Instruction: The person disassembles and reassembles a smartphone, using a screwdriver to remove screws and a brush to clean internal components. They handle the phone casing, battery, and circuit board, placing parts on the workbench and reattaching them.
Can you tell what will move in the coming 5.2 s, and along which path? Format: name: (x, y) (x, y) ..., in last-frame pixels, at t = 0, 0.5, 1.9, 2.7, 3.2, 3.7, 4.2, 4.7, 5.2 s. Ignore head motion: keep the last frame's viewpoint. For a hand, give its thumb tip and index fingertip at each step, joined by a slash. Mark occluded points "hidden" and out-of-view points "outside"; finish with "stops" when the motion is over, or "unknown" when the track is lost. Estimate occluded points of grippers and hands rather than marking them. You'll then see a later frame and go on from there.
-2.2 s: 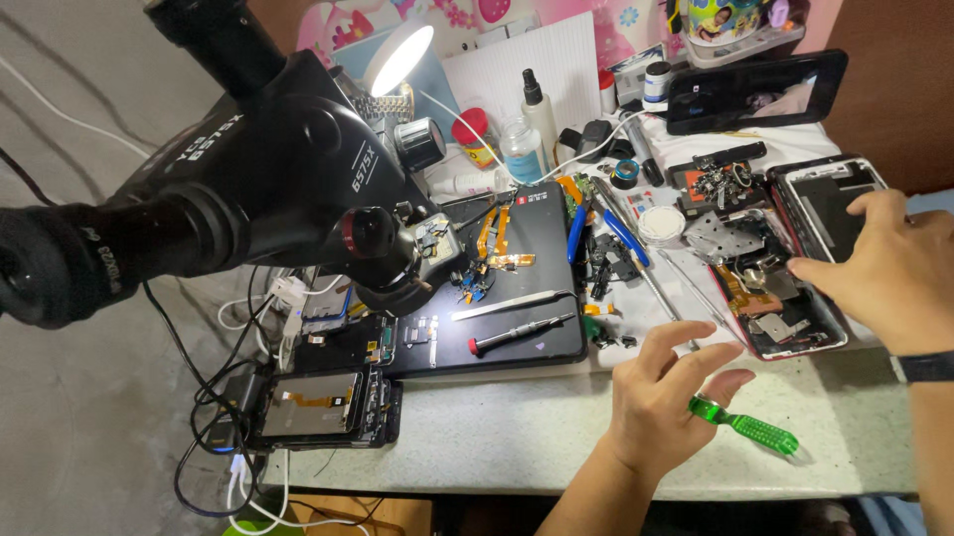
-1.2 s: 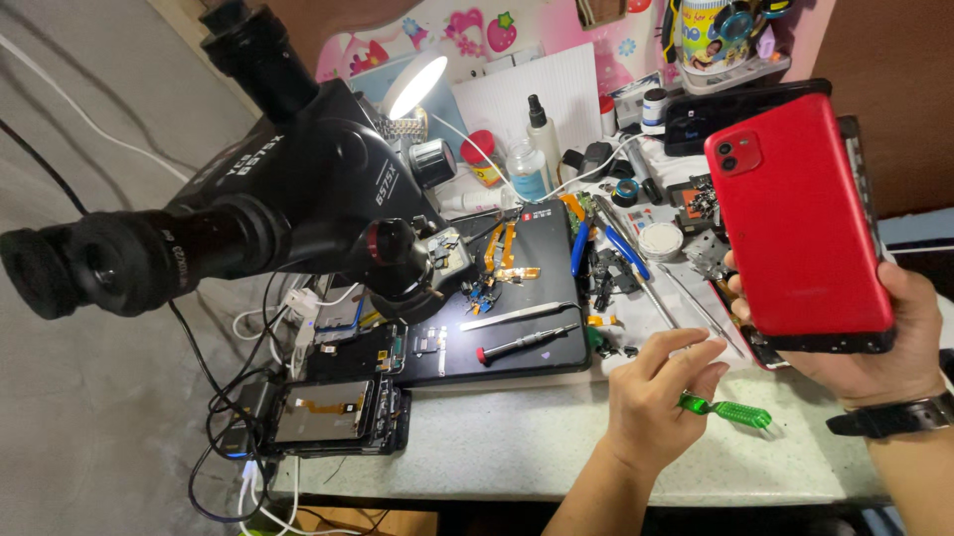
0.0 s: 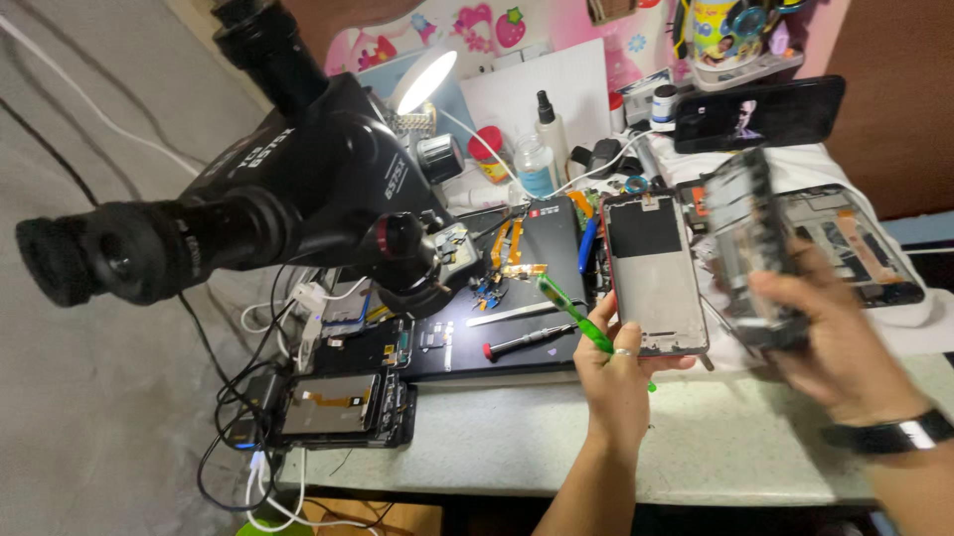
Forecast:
green toothbrush: (586, 323) (583, 319) (596, 329) (528, 400) (524, 386) (505, 387) (566, 420) (601, 359) (587, 373)
red phone back cover: (656, 278) (651, 272) (685, 287) (653, 419) (649, 424) (641, 421) (663, 389) (727, 430) (710, 447)
black phone midframe with silver plate: (656, 278) (653, 272) (685, 287) hidden hidden hidden hidden (728, 430) (710, 447)
stack of black and white phone frames: (756, 250) (857, 234) (826, 236) (830, 240) stops
left hand: (630, 322)/(627, 285) (628, 321)/(626, 284) (650, 324)/(648, 288) (552, 416)/(551, 378) (560, 409)/(558, 377) (551, 409)/(546, 379) (599, 434)/(600, 425) (634, 375)/(650, 370) (629, 384)/(632, 396)
right hand: (759, 284)/(754, 244) (820, 266)/(874, 237) (799, 256)/(805, 244) (729, 413)/(709, 359) (727, 379)/(701, 362) (727, 382)/(698, 361) (759, 365)/(717, 354) (726, 383)/(708, 357) (696, 405)/(683, 382)

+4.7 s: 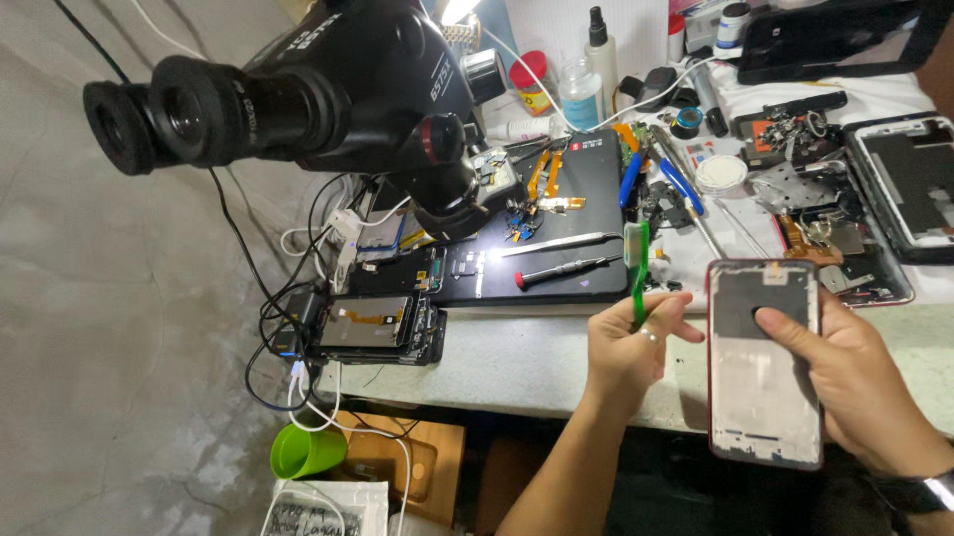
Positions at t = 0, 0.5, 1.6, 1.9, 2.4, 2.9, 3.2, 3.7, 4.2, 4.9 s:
green toothbrush: (638, 283) (620, 297) (761, 199) (742, 221) (649, 324) (580, 320) stops
red phone back cover: (763, 362) (744, 376) (879, 348) (856, 350) (799, 356) (756, 369) (745, 371) (750, 370) (752, 364) (743, 320)
black phone midframe with silver plate: (765, 362) (744, 376) hidden hidden (813, 357) (759, 369) (747, 371) (752, 370) (753, 364) (752, 329)
left hand: (671, 302)/(687, 299) (664, 311)/(666, 324) (732, 227)/(714, 226) (727, 253)/(709, 240) (611, 332)/(620, 321) (647, 329)/(647, 315) (671, 308)/(683, 303) (676, 312)/(687, 307) (677, 315)/(689, 309) (716, 358)/(707, 336)
right hand: (768, 313)/(751, 290) (733, 335)/(721, 315) (863, 280)/(796, 285) (887, 267)/(802, 290) (832, 273)/(773, 288) (760, 298)/(739, 292) (736, 309)/(728, 295) (740, 311)/(744, 292) (745, 316)/(761, 293) (726, 360)/(765, 270)

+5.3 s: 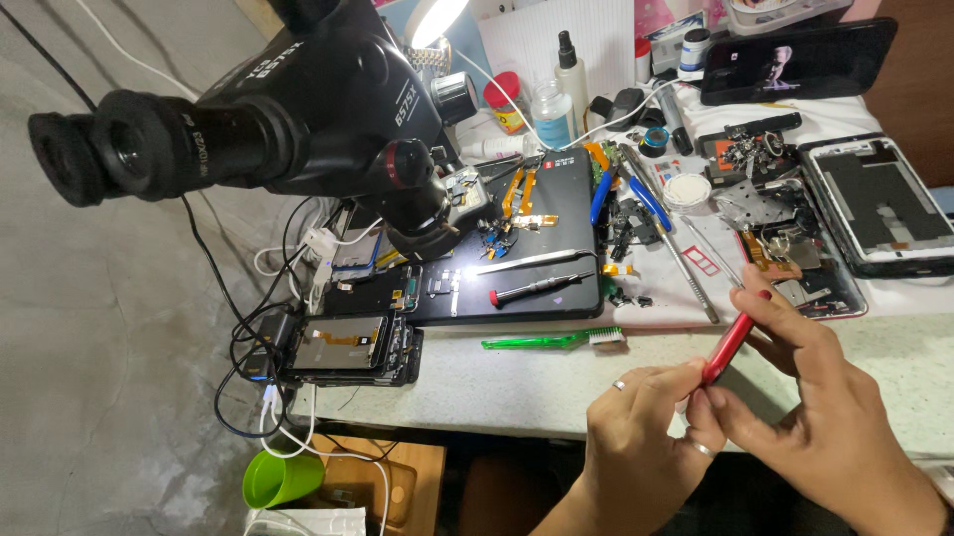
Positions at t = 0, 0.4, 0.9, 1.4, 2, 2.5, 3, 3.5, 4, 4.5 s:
red phone back cover: (730, 344) (729, 343) (737, 344) (725, 339) (712, 338) (705, 369) (680, 354) (676, 356) (654, 388) (651, 373)
black phone midframe with silver plate: hidden hidden hidden hidden (721, 346) (704, 350) (687, 354) (683, 356) (665, 388) (662, 373)
left hand: (702, 392)/(695, 367) (705, 393)/(700, 354) (713, 400)/(702, 362) (694, 403)/(687, 364) (701, 408)/(680, 359) (667, 462)/(671, 391) (664, 444)/(652, 360) (668, 451)/(651, 362) (655, 480)/(641, 401) (654, 470)/(635, 382)
right hand: (711, 392)/(751, 293) (716, 397)/(748, 294) (711, 408)/(764, 296) (696, 408)/(770, 291) (685, 412)/(748, 295) (675, 469)/(718, 351) (670, 435)/(686, 336) (668, 444)/(681, 333) (669, 480)/(659, 391) (667, 462)/(660, 388)

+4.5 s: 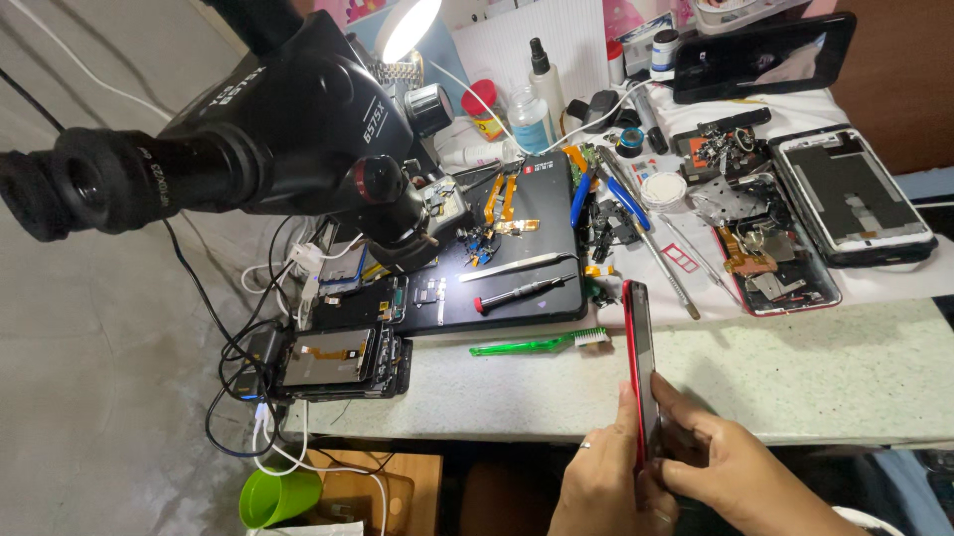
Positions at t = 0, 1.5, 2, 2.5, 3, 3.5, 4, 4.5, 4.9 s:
red phone back cover: (635, 375) (673, 377) (679, 376) (711, 449) (726, 315) (715, 337) (717, 324) (712, 332) (704, 360)
left hand: (640, 473)/(617, 386) (692, 473)/(688, 438) (713, 463)/(703, 384) (753, 374)/(735, 352) (744, 343)/(763, 322) (731, 370)/(731, 305) (731, 364)/(737, 288) (731, 365)/(732, 303) (711, 394)/(722, 299)
right hand: (655, 464)/(646, 390) (695, 472)/(687, 376) (701, 425)/(689, 365) (749, 339)/(709, 319) (754, 326)/(713, 297) (742, 334)/(695, 293) (727, 341)/(711, 285) (729, 365)/(710, 289) (715, 392)/(714, 286)

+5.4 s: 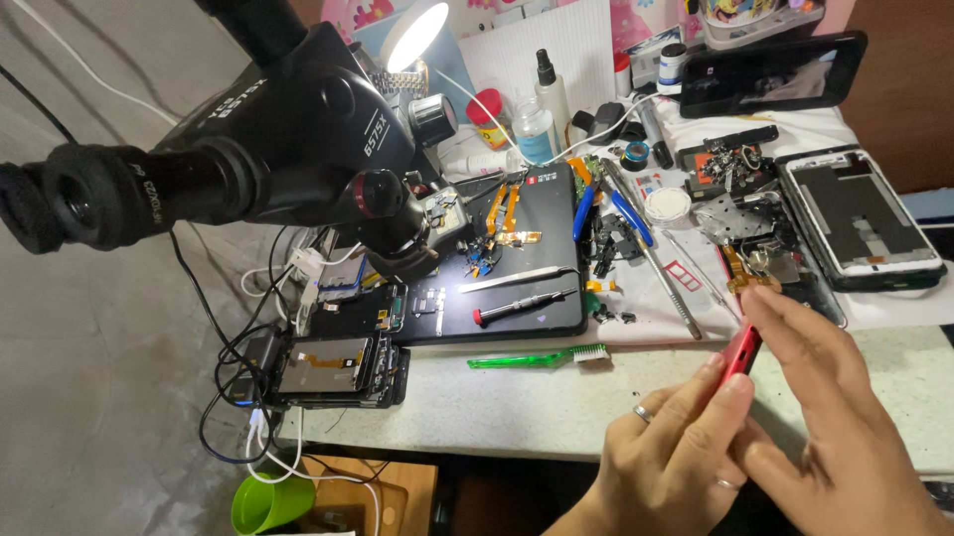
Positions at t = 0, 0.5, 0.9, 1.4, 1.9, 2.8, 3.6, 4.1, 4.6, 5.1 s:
red phone back cover: (739, 357) (745, 354) (731, 347) (726, 341) (735, 339) (744, 354) (709, 368) (692, 363) (676, 360) (672, 360)
black phone midframe with silver plate: hidden hidden hidden hidden hidden (764, 371) (774, 380) (821, 389) (821, 388) (811, 396)
left hand: (734, 416)/(734, 375) (729, 410)/(710, 369) (713, 411)/(694, 366) (707, 407)/(690, 359) (702, 409)/(698, 354) (701, 417)/(707, 350) (711, 449)/(696, 338) (699, 445)/(679, 336) (695, 439)/(675, 324) (690, 433)/(671, 320)
right hand: (745, 429)/(752, 303) (725, 430)/(736, 322) (708, 417)/(753, 312) (702, 415)/(754, 308) (705, 407)/(766, 299) (734, 401)/(783, 337) (796, 435)/(827, 329) (874, 433)/(886, 344) (894, 438)/(905, 343) (903, 436)/(913, 327)

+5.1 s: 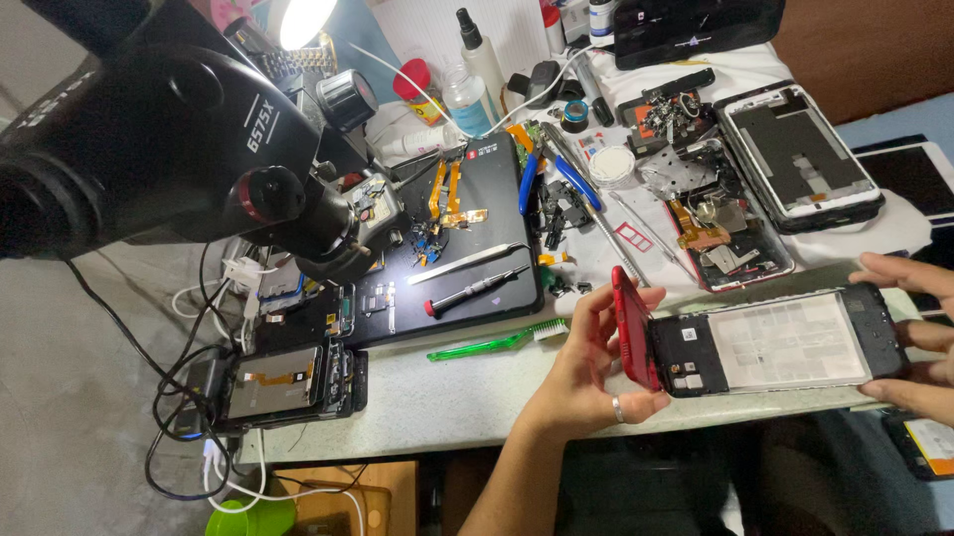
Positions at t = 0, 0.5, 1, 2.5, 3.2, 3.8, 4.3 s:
red phone back cover: (634, 331) (570, 314) (563, 311) (577, 311) (732, 324) (756, 351) (739, 349)
black phone midframe with silver plate: (775, 344) (773, 351) (781, 363) (769, 348) (812, 326) hidden hidden
left hand: (657, 406)/(629, 288) (571, 376)/(562, 259) (554, 368)/(551, 258) (568, 372)/(564, 258) (706, 388)/(676, 287) (719, 408)/(722, 306) (718, 412)/(706, 318)
right hand: (865, 373)/(868, 263) (857, 395)/(842, 292) (848, 417)/(820, 299) (892, 350)/(865, 281) (844, 339)/(816, 278) (809, 328)/(788, 282) (801, 304)/(768, 297)

